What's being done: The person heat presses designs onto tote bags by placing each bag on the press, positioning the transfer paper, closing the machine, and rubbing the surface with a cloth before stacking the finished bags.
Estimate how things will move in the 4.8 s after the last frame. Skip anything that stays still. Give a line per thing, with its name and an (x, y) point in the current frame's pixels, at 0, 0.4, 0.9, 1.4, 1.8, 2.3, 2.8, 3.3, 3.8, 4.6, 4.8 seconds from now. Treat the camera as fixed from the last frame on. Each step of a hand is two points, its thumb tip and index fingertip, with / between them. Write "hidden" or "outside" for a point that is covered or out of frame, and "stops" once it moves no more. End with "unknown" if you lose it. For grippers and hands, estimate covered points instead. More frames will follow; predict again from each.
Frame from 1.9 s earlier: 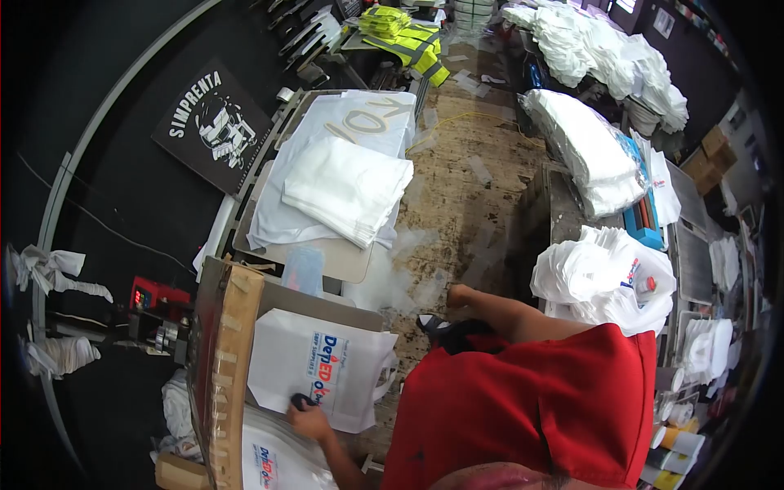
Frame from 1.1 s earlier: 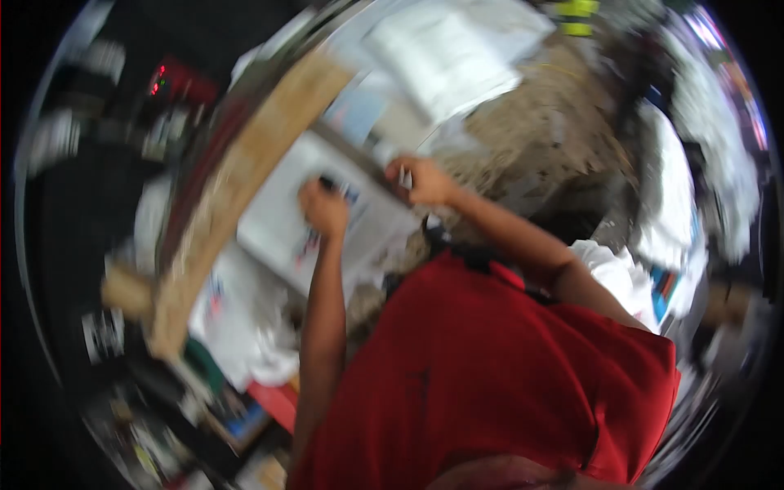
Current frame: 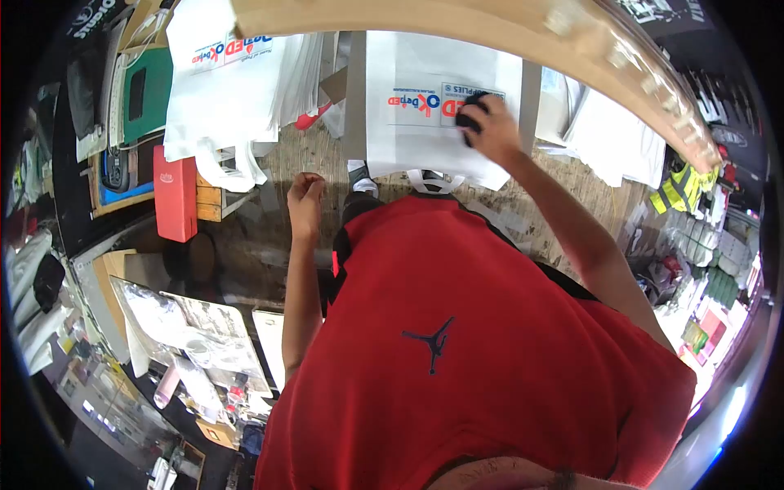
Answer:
black cloth: (472, 113) (400, 89) (425, 105) (386, 68) (386, 93) (380, 115) (382, 113) (415, 108) (408, 127) (435, 94) (455, 82)
clear logo transfer film: (439, 105) (439, 105) (439, 105) (439, 105) (439, 105) (439, 105) (439, 105) (439, 105) (439, 105) (431, 104) (426, 91)
left hand: (323, 176)/(322, 175) (369, 163)/(371, 160) (376, 164)/(371, 144) (387, 155)/(378, 131) (390, 150)/(376, 129) (390, 152)/(372, 130) (392, 153)/(374, 129) (392, 154)/(379, 127) (391, 163)/(389, 122) stops
right hand: (457, 128)/(458, 109) (402, 107)/(400, 87) (418, 116)/(417, 100) (386, 93)/(371, 70) (390, 113)/(379, 90) (391, 119)/(378, 105) (389, 119)/(377, 103) (417, 121)/(412, 103) (392, 148)/(401, 116) (425, 106)/(427, 90) (443, 92)/(447, 76)

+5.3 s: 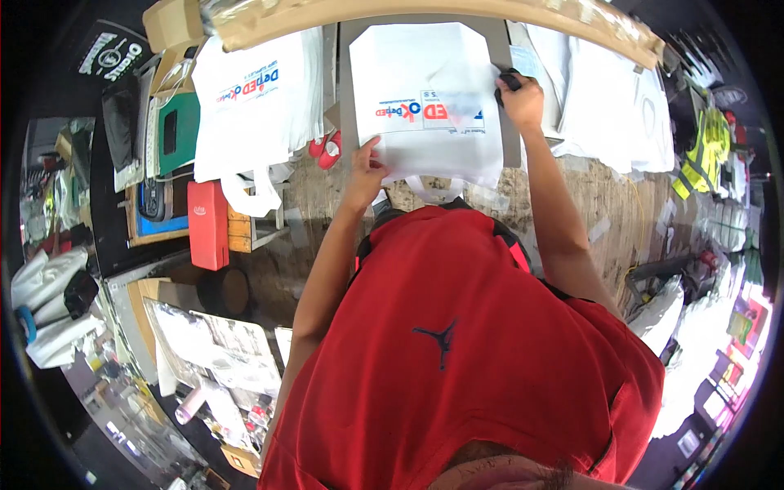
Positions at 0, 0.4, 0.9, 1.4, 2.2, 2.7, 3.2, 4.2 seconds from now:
black cloth: (507, 86) (565, 187) (543, 278) (534, 96) stops
white tote bag: (425, 103) (425, 103) (425, 103) (425, 103) (397, 113) (237, 95) (248, 97) (257, 95)
clear logo transfer film: (459, 108) (541, 142) (561, 225) hidden hidden hidden hidden hidden
left hand: (388, 167)/(379, 136) (395, 150)/(386, 129) (509, 123)/(492, 82) (350, 146)/(323, 136) (337, 164)/(338, 161) (199, 155)/(200, 160) (186, 138)/(174, 146) (239, 235)/(234, 238)
right hand: (500, 80)/(509, 74) (575, 169)/(570, 169) (537, 251)/(536, 256) (536, 103)/(556, 93) (427, 193)/(425, 193) (262, 133)/(272, 131) (270, 112)/(297, 98) (561, 139)/(559, 143)

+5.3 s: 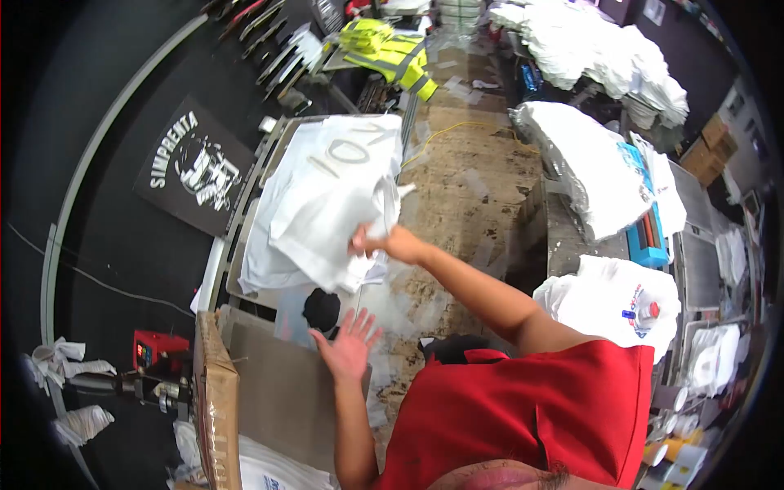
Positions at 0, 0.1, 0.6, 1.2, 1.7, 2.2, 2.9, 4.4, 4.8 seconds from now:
white tote bag: (337, 227) (358, 252) (403, 340) (306, 430) (295, 443) stops
left hand: (322, 322)/(357, 306) (324, 299)/(355, 283) (398, 360)/(394, 346) (331, 461)/(330, 461) (323, 463)/(324, 464) (324, 461)/(324, 462) (323, 461)/(322, 461) (339, 408)/(285, 388) (338, 408)/(289, 390)
right hand: (355, 241)/(358, 246) (390, 296)/(389, 295) (473, 300)/(452, 307) (329, 385)/(326, 374) (377, 437)/(367, 433) (383, 432)/(381, 430) (355, 389)/(357, 377) (293, 320)/(297, 302) (292, 306)/(296, 300)

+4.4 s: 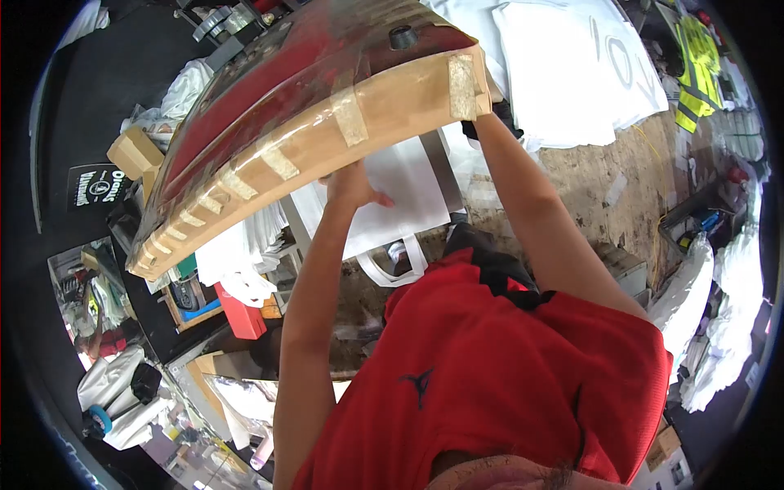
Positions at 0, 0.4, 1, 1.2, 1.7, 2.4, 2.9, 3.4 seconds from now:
clear logo transfer film: hidden hidden (353, 144) (346, 153) (348, 151) (340, 161) stops
left hand: (390, 205)/(366, 129) (393, 206)/(367, 135) (375, 209)/(324, 181) (360, 228)/(319, 202) (363, 220)/(331, 193) unknown
right hand: (436, 82)/(456, 74) (448, 71)/(456, 71) (389, 139)/(376, 140) (379, 128)/(373, 127) (381, 130)/(382, 103) (385, 185)/(391, 151) stops

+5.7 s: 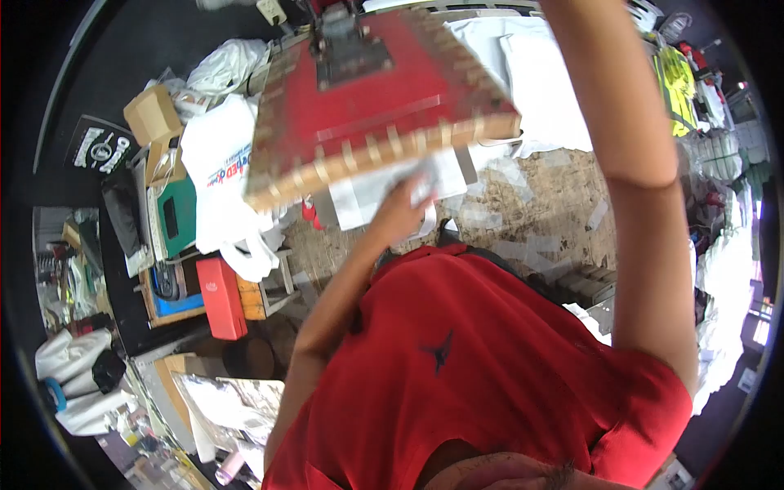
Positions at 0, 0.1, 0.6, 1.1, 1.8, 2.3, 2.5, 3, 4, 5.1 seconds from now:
black cloth: (493, 121) (493, 121) (493, 121) (493, 121) (493, 118) (524, 153) (543, 182) (496, 215) (467, 187) (494, 105)
red heat press lid with handle: (374, 98) (392, 149) (404, 104) (389, 111) (378, 120) stops
left hand: (430, 194)/(422, 174) (433, 269)/(449, 252) (429, 176)/(418, 127) (423, 170)/(412, 131) (413, 156)/(401, 126) (414, 158)/(406, 144) (430, 164)/(429, 155) (495, 245)/(529, 185) (365, 292)/(368, 280) (374, 282)/(372, 277)
right hand: (234, 2)/outside (322, 125)/(347, 92) (384, 175)/(388, 161) (390, 158)/(389, 147) (484, 144)/(483, 110) (522, 162)/(531, 150) (554, 185)/(552, 168) (514, 203)/(489, 157) (468, 208)/(482, 159) (497, 106)/(497, 91)

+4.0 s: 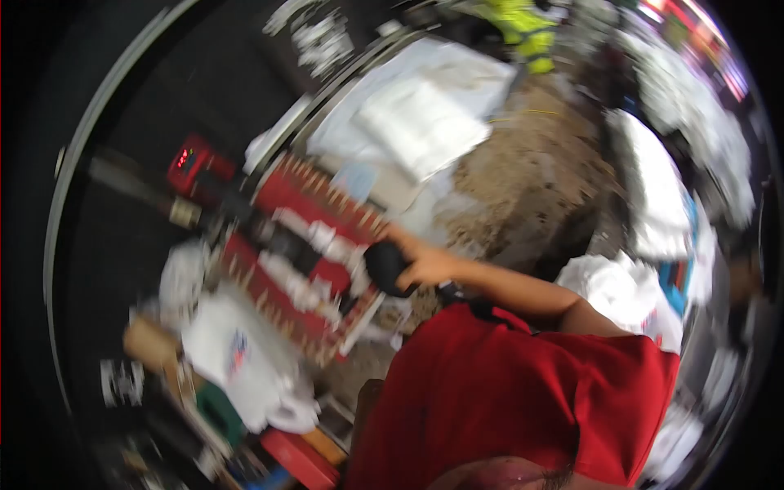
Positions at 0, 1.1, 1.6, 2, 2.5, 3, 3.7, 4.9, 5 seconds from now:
black cloth: (387, 266) (371, 185) (332, 315) (333, 313) (316, 315) (429, 291) (372, 313) hidden hidden
left hand: (389, 387)/(386, 376) (403, 373)/(399, 370) (261, 275)/(253, 278) (274, 241)/(269, 250) (278, 286)/(293, 302) (364, 351)/(372, 351) (371, 352)/(373, 352) (389, 410)/(392, 404) (393, 410)/(394, 405)
right hand: (396, 281)/(378, 241) (372, 185)/(367, 171) (345, 320)/(318, 304) (345, 323)/(322, 299) (328, 326)/(307, 293) (431, 303)/(408, 290) (377, 321)/(361, 308) (337, 278)/(334, 270) (311, 319)/(303, 312)

